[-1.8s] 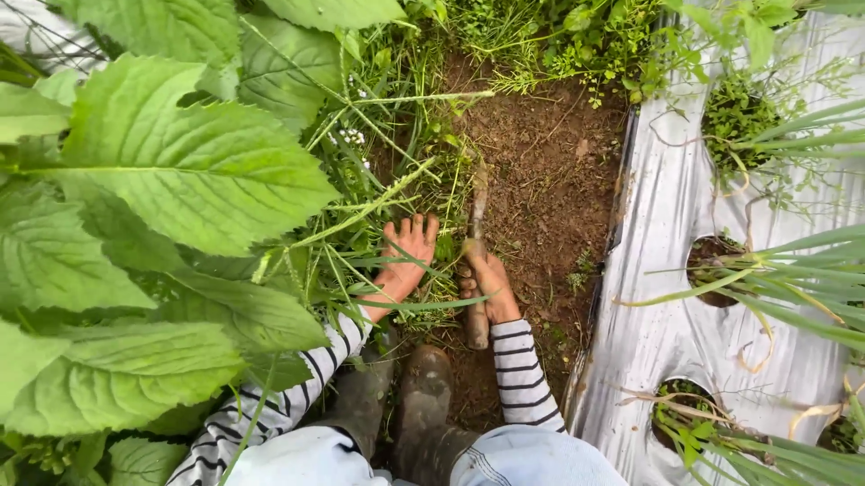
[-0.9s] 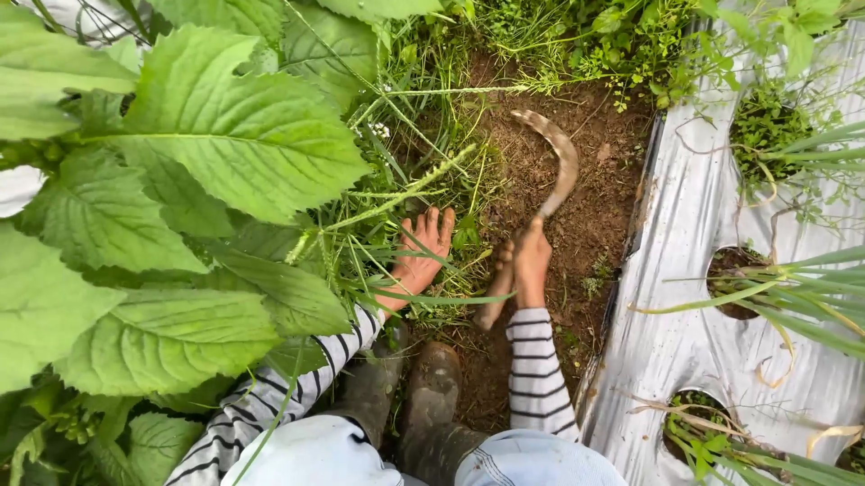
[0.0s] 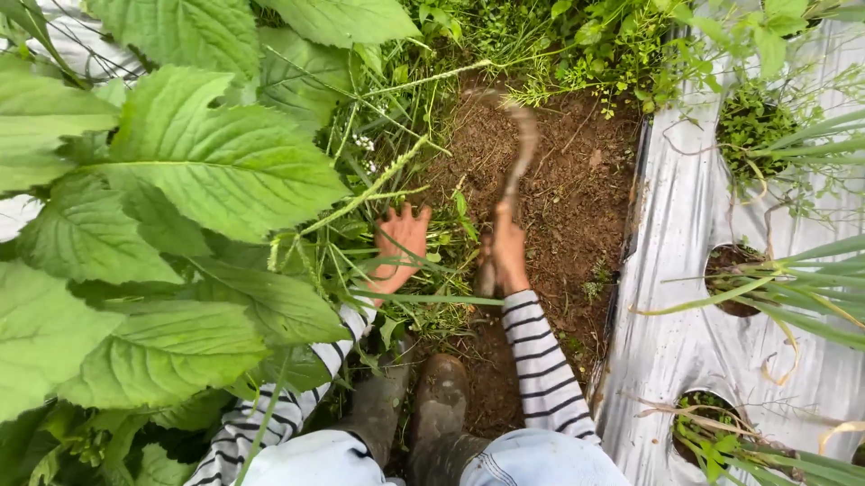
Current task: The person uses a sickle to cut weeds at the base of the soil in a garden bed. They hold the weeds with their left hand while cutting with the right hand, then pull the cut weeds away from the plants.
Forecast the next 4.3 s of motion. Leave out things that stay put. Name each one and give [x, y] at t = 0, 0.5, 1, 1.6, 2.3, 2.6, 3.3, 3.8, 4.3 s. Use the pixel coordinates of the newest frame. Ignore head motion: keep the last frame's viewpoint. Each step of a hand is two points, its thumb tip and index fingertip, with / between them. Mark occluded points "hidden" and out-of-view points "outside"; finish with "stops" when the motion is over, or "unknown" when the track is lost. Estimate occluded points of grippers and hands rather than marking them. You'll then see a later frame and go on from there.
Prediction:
curved sickle with wooden handle: [512, 186] [477, 176] [502, 138] [485, 149] [479, 176] [462, 203] [468, 257] [475, 219] [503, 184]
bunch of grassy weeds: [432, 270] [434, 270] [433, 278] [431, 276] [430, 278] [427, 283] [423, 257] stops
left hand: [414, 237]/[423, 218] [398, 263]/[395, 266] [389, 251]/[391, 239] [396, 278]/[384, 248] [390, 277]/[390, 275] [403, 253]/[417, 234] [417, 244]/[438, 168] [408, 239]/[401, 211] [407, 231]/[404, 200]
right hand: [504, 210]/[484, 235] [475, 197]/[469, 220] [485, 166]/[471, 196] [484, 171]/[472, 198] [480, 189]/[466, 213] [472, 219]/[464, 227] [465, 274]/[464, 298] [475, 236]/[466, 250] [488, 222]/[474, 239]

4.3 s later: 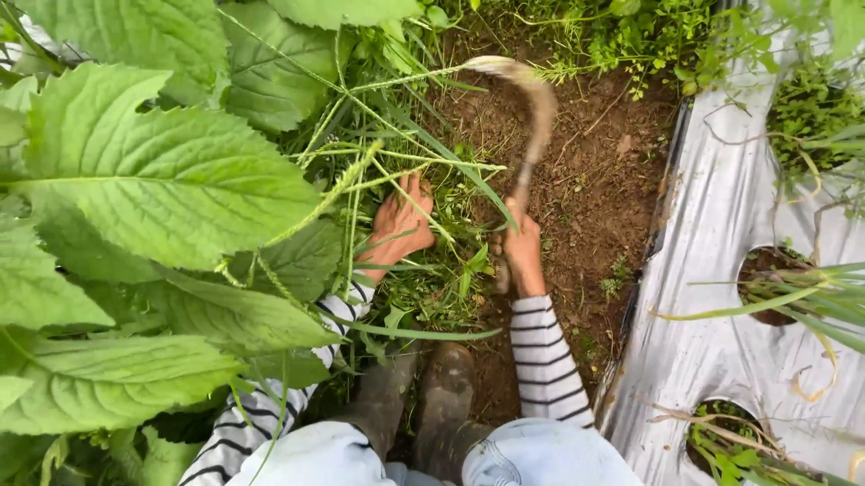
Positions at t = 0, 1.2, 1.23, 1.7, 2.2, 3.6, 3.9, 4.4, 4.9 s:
curved sickle with wooden handle: [527, 170] [539, 190] [546, 176] [548, 209] [492, 251] [661, 155] [622, 82] [610, 97] [667, 114]
bunch of grassy weeds: [435, 243] [431, 256] [434, 258] [436, 251] [439, 245] [485, 228] [487, 181] [488, 173] [487, 181]
left hand: [422, 217]/[420, 185] [426, 253]/[422, 236] [425, 252]/[422, 237] [424, 241]/[423, 232] [427, 230]/[429, 226] [458, 229]/[470, 209] [461, 222]/[483, 196] [456, 228]/[484, 189] [461, 239]/[489, 188]
right hand: [509, 210]/[493, 227] [517, 225]/[508, 251] [518, 214]/[509, 239] [526, 242]/[513, 263] [495, 277]/[478, 302] [608, 174]/[596, 187] [573, 112]/[575, 120] [545, 147]/[562, 140] [586, 156]/[588, 154]

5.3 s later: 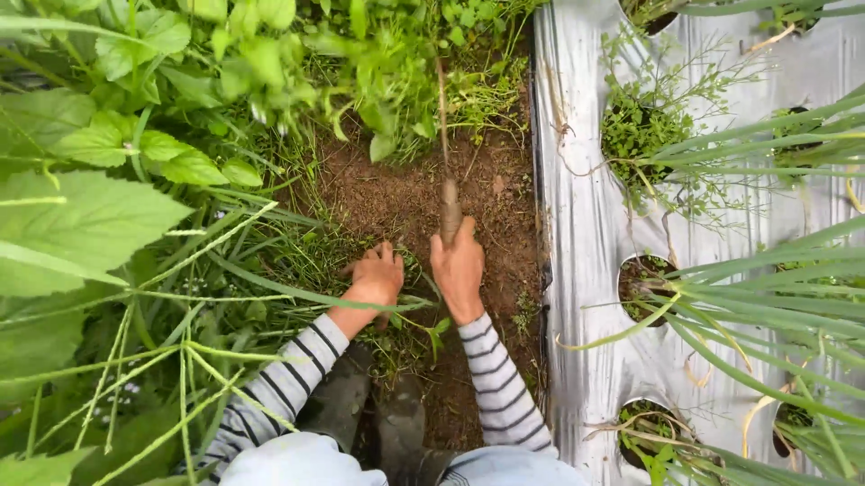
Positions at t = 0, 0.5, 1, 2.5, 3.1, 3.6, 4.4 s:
curved sickle with wooden handle: [447, 169] [527, 182] [525, 201] [518, 186] [487, 209] [495, 198] [472, 214]
bunch of leafy weeds: [432, 105] [432, 105] [421, 131] [362, 177] [371, 186] [375, 165] [383, 161]
left hand: [373, 306]/[399, 259] [439, 252]/[462, 199] [467, 140]/[474, 133] [401, 180]/[406, 172] [413, 202]/[424, 193] [398, 203]/[409, 189] [394, 220]/[417, 201]
right hand: [439, 236]/[453, 227] [503, 231]/[489, 248] [498, 258]/[491, 278] [487, 239]/[468, 257] [466, 238]/[450, 253] [469, 227]/[455, 233] [464, 244]/[440, 263]

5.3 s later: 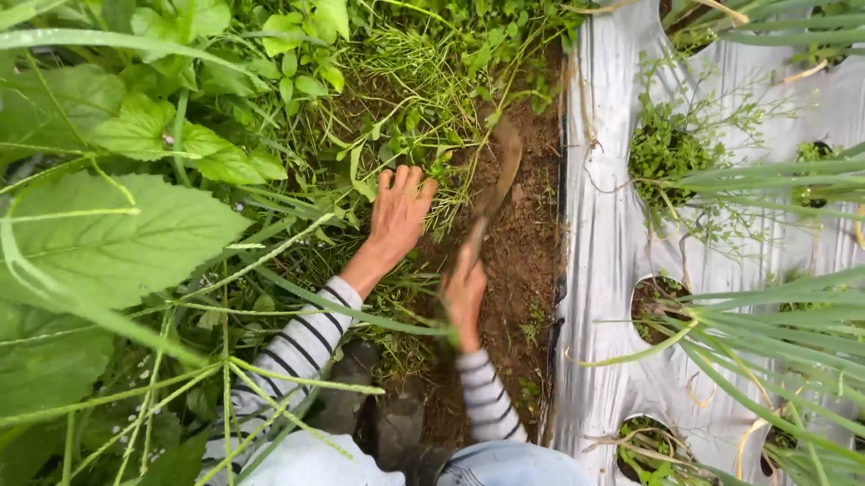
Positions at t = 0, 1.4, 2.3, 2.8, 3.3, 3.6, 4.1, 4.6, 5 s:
curved sickle with wooden handle: [484, 219] [470, 189] [478, 248] [504, 226] [499, 170] [522, 170] [512, 140] [485, 156] [480, 160]
bunch of leafy weeds: [406, 142] [401, 143] [403, 130] [397, 111] [398, 98] [394, 98] [398, 111] [397, 109] [398, 121]
left hand: [411, 201]/[428, 190] [417, 187]/[438, 181] [434, 180]/[445, 146] [399, 144]/[407, 139] [399, 152]/[407, 143] [395, 162]/[402, 145] [394, 185]/[403, 159] [390, 186]/[398, 161] [388, 187]/[398, 162]
right hand: [476, 238]/[453, 256] [457, 224]/[444, 233] [471, 278]/[448, 287] [491, 253]/[455, 284] [488, 210]/[458, 232] [505, 199]/[477, 220] [503, 173]/[469, 212] [472, 195]/[444, 223] [474, 192]/[447, 227]

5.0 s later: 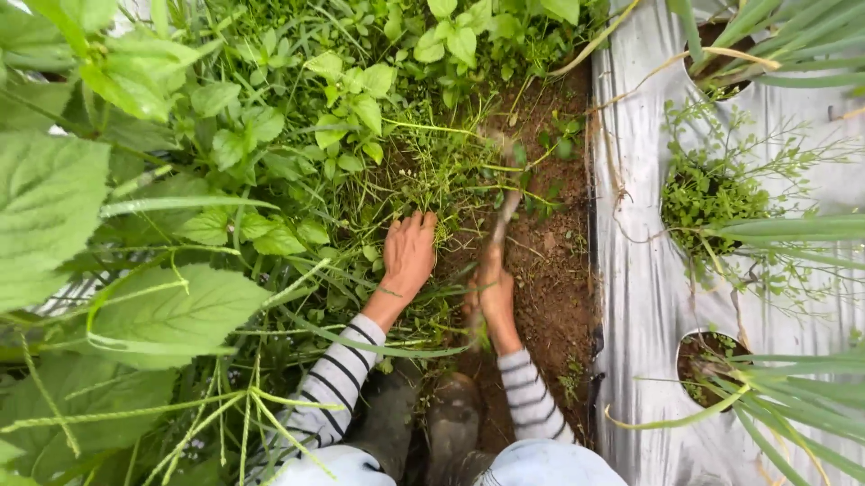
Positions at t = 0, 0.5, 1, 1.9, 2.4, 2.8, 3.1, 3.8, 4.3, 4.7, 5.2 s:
curved sickle with wooden handle: [506, 216] [506, 223] [543, 268] [534, 259] [517, 249] [501, 262] [503, 252] [516, 249] [474, 259] [459, 260] [479, 226]
bunch of leafy weeds: [430, 182] [424, 188] [423, 187] [423, 196] [414, 199] [405, 201] [398, 199] [397, 208] [397, 220] [388, 225] [383, 222]
left hand: [422, 242]/[430, 219] [418, 240]/[428, 218] [406, 238]/[418, 216] [435, 233]/[466, 205] [441, 214]/[442, 213] [417, 224]/[421, 221] [412, 227]/[416, 223] [401, 232]/[409, 220] [402, 248]/[412, 223] [382, 248]/[402, 216] [380, 237]/[390, 218]
right hand: [500, 247]/[476, 280] [506, 244]/[474, 272] [518, 305]/[502, 315] [526, 296]/[503, 313] [509, 278]/[481, 300] [501, 291]/[480, 310] [495, 281]/[472, 310] [504, 283]/[480, 307] [477, 277]/[455, 302] [468, 270]/[453, 303] [476, 233]/[452, 264]

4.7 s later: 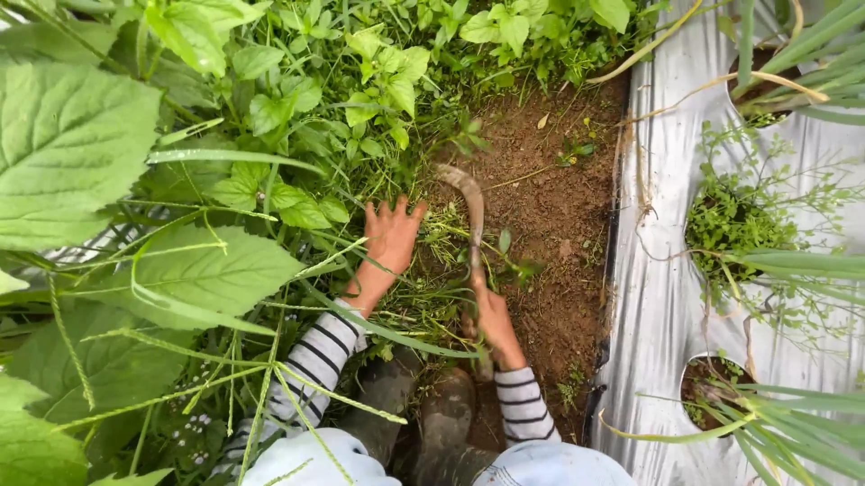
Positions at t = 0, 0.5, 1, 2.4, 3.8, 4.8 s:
curved sickle with wooden handle: [476, 257] [502, 226] [526, 198] [480, 219] [476, 240] [458, 262]
left hand: [399, 236]/[422, 206] [399, 225]/[410, 206] [400, 225]/[413, 205] [401, 230]/[415, 208] [407, 224]/[415, 214] [398, 224]/[421, 184]
right hand: [484, 268]/[464, 299] [499, 232]/[469, 260] [513, 227]/[485, 252] [480, 218]/[450, 248] [473, 257]/[465, 289] [458, 298]/[455, 304]

